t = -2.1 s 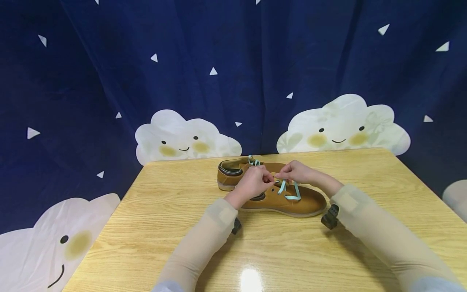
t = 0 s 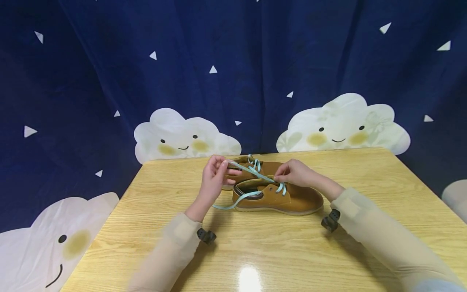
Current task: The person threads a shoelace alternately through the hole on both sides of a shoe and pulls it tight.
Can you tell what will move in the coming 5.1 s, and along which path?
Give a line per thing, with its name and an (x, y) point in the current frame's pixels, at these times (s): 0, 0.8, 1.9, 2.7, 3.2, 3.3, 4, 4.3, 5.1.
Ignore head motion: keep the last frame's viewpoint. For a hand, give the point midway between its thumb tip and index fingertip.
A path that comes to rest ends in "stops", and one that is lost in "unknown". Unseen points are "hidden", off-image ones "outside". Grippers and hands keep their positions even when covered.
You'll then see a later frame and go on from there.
light blue shoelace: (271, 182) (272, 183) (263, 182) (262, 186) (263, 187) (263, 187) (277, 191) (273, 189) (279, 190)
left hand: (230, 162) (246, 164) (253, 167) (264, 182) (266, 184) (266, 184) (269, 187) (269, 187) (269, 191)
right hand: (277, 180) (278, 180) (277, 191) (277, 189) (277, 190) (277, 189) (280, 186) (278, 193) (287, 197)

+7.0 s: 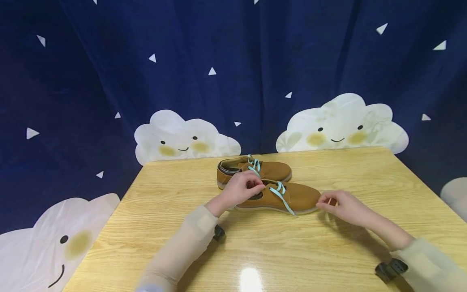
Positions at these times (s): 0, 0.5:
left hand: (265, 187) (253, 195)
right hand: (319, 206) (300, 189)

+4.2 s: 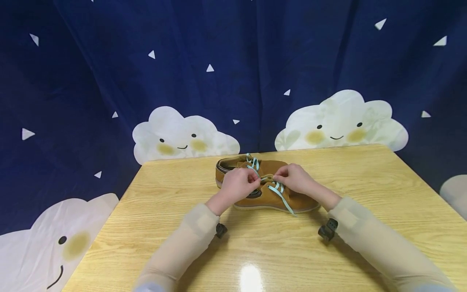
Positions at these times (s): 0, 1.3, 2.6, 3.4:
left hand: (260, 182) (270, 181) stops
right hand: (276, 179) (277, 177) (308, 164) (347, 154)

